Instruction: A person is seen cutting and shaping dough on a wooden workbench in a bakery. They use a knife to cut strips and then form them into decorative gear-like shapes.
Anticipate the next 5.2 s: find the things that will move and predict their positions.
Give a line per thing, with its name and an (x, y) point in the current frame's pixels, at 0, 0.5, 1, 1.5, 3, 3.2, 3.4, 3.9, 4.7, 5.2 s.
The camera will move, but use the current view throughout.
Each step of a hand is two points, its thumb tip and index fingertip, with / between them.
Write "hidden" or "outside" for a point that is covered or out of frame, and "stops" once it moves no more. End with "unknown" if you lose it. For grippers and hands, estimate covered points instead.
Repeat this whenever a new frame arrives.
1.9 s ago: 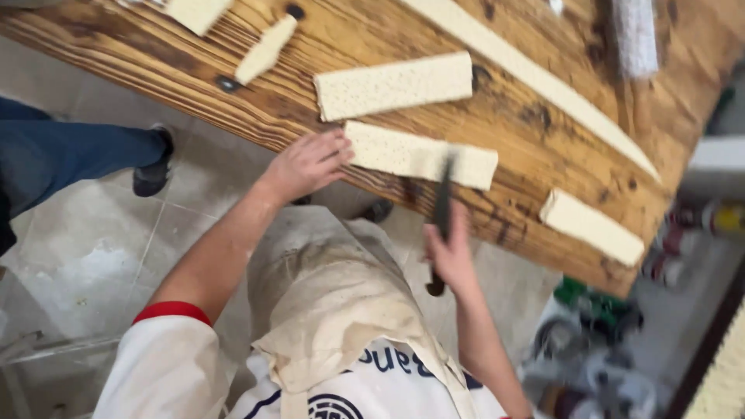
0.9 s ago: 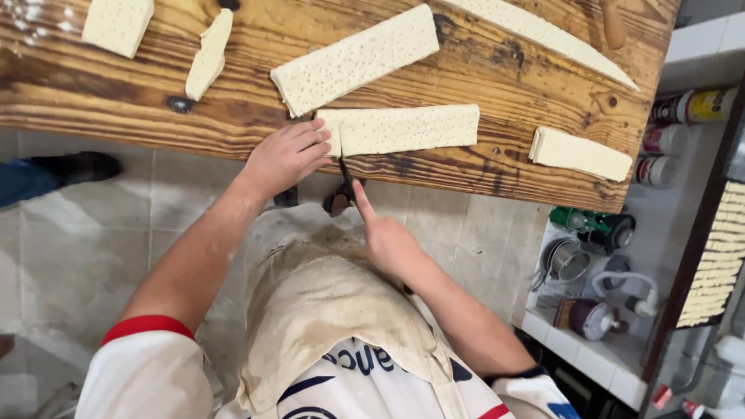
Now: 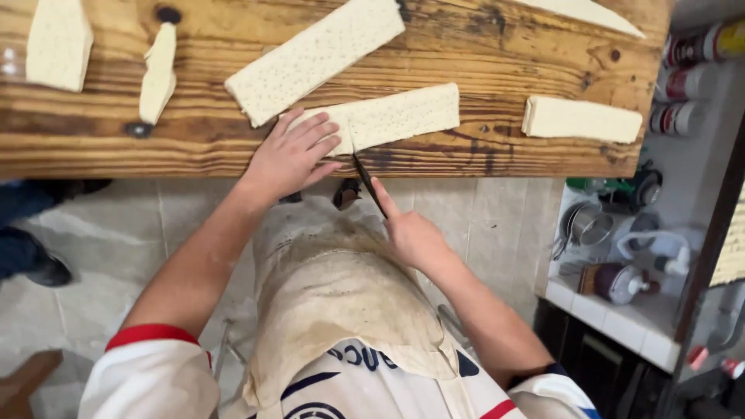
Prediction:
black kitchen knife: (372, 192) (397, 164) (423, 145) (442, 124) (569, 144) (574, 159) (592, 141) (600, 145) (632, 140) (647, 143)
left hand: (339, 164)/(337, 137) (359, 154)/(359, 130) (380, 154)/(387, 127) (399, 149)/(407, 128) (534, 141)/(529, 132) (536, 141)/(532, 127) (546, 149)/(548, 127) (558, 141)/(563, 125) (587, 150)/(595, 133) (598, 153)/(606, 136)
right hand: (384, 217)/(374, 169) (406, 204)/(399, 158) (427, 190)/(421, 145) (447, 180)/(440, 134) (556, 182)/(567, 144) (573, 196)/(578, 154) (582, 179)/(589, 142) (592, 176)/(597, 141) (620, 175)/(627, 142) (634, 176)/(643, 143)

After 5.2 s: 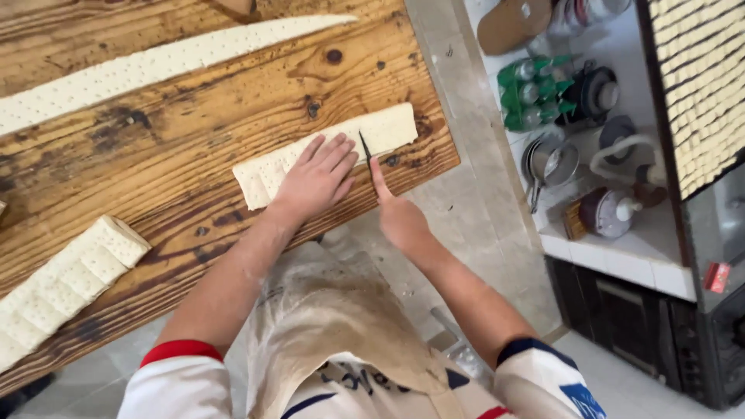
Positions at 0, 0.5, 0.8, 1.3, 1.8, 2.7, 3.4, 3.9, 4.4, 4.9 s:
black kitchen knife: (369, 158) (390, 150) (412, 160) (424, 199) (283, 85) (264, 107) (264, 107) (260, 110) (94, 221) outside
folded dough strip: (49, 296) (49, 296) (49, 296) (49, 296) (49, 296) (49, 313) (308, 166) stops
left hand: (356, 177)/(355, 152) (376, 166)/(375, 142) (388, 150)/(386, 119) (324, 170)/(317, 142) outside (9, 370)/outside (124, 242)/(122, 239) outside outside outside
right hand: (381, 200)/(374, 154) (399, 190)/(394, 148) (422, 195)/(415, 155) (424, 215)/(420, 168) (315, 97)/(285, 71) (123, 280)/(148, 230) (344, 111)/(350, 87) (273, 130)/(264, 71) (107, 256)/(133, 220) outside

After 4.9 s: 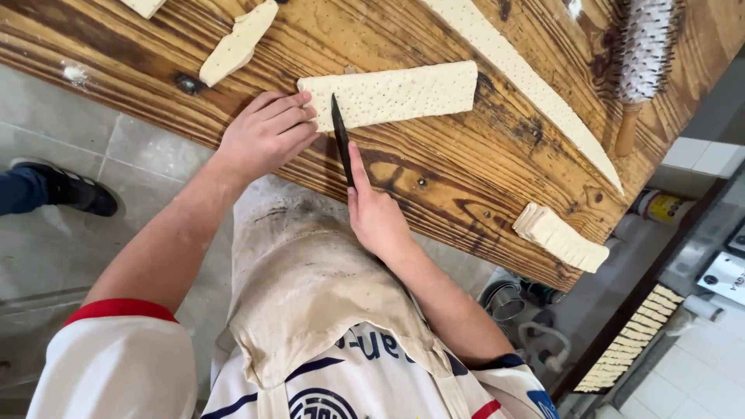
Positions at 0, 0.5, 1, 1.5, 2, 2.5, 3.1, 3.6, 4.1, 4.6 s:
black kitchen knife: (343, 145) (361, 146) (377, 127) (394, 136) (421, 158) (462, 142) (477, 125) (509, 169) (506, 163) (506, 163)
wide folded dough strip: (389, 95) (389, 95) (389, 95) (389, 95) (389, 95) (389, 95) (389, 95) (389, 95) (398, 98) (386, 186)
left hand: (320, 131)/(314, 130) (321, 138)/(311, 129) (321, 137)/(314, 132) (322, 138)/(314, 131) (322, 137)/(316, 130) (333, 143)/(337, 116) (325, 135)/(321, 104) (324, 121)/(297, 89) (350, 142)/(314, 87) (325, 103)/(334, 69)
right hand: (351, 193)/(349, 143) (370, 196)/(364, 146) (384, 189)/(380, 137) (400, 185)/(398, 137) (428, 196)/(422, 151) (463, 189)/(463, 142) (476, 166)/(480, 121) (491, 195)/(515, 165) (448, 91)/(470, 87) (496, 149)/(491, 133)

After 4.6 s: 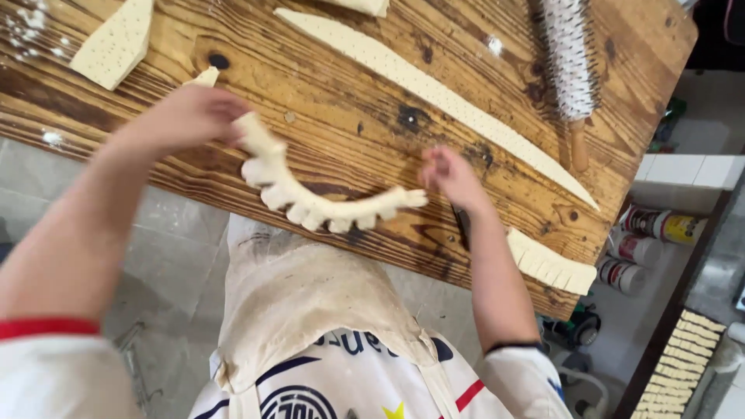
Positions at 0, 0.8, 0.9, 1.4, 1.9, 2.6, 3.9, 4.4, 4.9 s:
wide folded dough strip: (314, 208) (323, 195) (326, 187) (317, 187) (323, 192) (333, 183) (319, 185) (335, 188) (317, 188)
left hand: (239, 136)/(253, 109) (307, 116)/(318, 109) (310, 116)/(332, 109) (274, 193)/(261, 170) (303, 126)/(298, 99) (332, 158)/(323, 140) (318, 125)/(308, 99) (339, 158)/(329, 116) (302, 141)/(310, 126)
right hand: (430, 169)/(423, 156) (398, 165)/(398, 150) (394, 150)/(383, 135) (396, 178)/(410, 151) (384, 164)/(399, 150) (378, 136)/(380, 117) (323, 137)/(326, 120) (333, 119)/(329, 97) (332, 173)/(338, 131)

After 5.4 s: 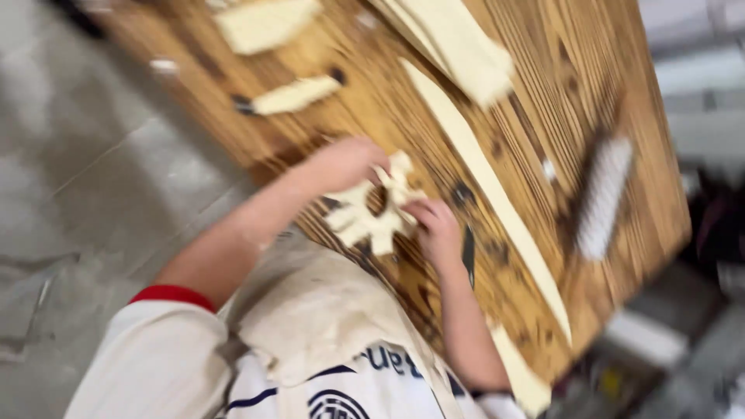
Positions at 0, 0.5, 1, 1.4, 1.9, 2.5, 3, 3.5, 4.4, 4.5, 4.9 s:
folded dough strip: (518, 370) (518, 370) (518, 370) (518, 370) (518, 370) (518, 370) (514, 370) (469, 353) (389, 252) (393, 248) (395, 246)
wide folded dough strip: (365, 222) (355, 220) (352, 222) (368, 220) (505, 154) (513, 153) stops
left hand: (379, 178)/(387, 171) (403, 146)/(404, 131) (356, 194)/(352, 164) (399, 184)/(401, 168) (565, 103)/(573, 89) (474, 302)/(480, 296) (491, 353)/(498, 335) (422, 330)/(436, 309) (404, 190)/(408, 181) (408, 193)/(411, 188) (404, 197)/(414, 198)
right hand: (420, 219)/(402, 206) (398, 169)/(400, 157) (397, 195)/(407, 164) (433, 191)/(439, 174) (587, 155)/(600, 153) (538, 413)/(544, 412) (531, 395)/(551, 404) (532, 407)/(526, 383) (432, 194)/(447, 172) (430, 187)/(433, 166) (412, 178)/(404, 176)

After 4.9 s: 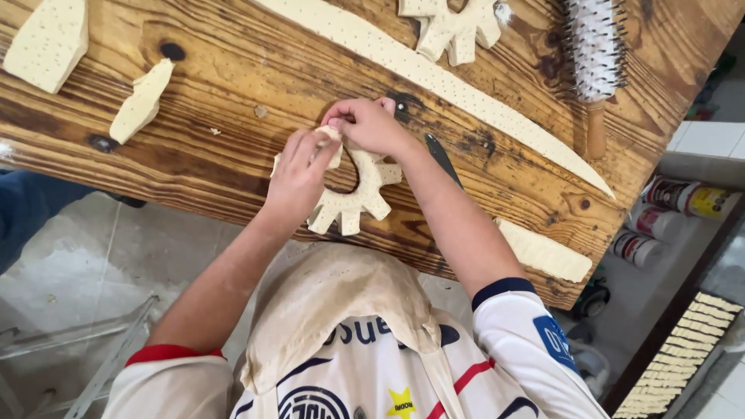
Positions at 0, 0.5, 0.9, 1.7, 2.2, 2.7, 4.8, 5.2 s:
folded dough strip: (347, 206) (348, 209) (352, 210) (341, 210) (342, 209) (344, 202) (395, 190) (470, 145)
left hand: (323, 157)/(334, 152) (366, 147)/(378, 116) (355, 185)/(352, 183) (330, 154)/(330, 121) (323, 167)/(323, 149) (331, 159)/(334, 145) (327, 166)/(337, 147) (460, 92)/(469, 82)
right hand: (331, 127)/(324, 129) (403, 138)/(381, 127) (366, 134)/(365, 124) (330, 155)/(338, 136) (339, 157)/(339, 131) (374, 193)/(356, 180) (508, 212)/(480, 179) (530, 108)/(514, 92)

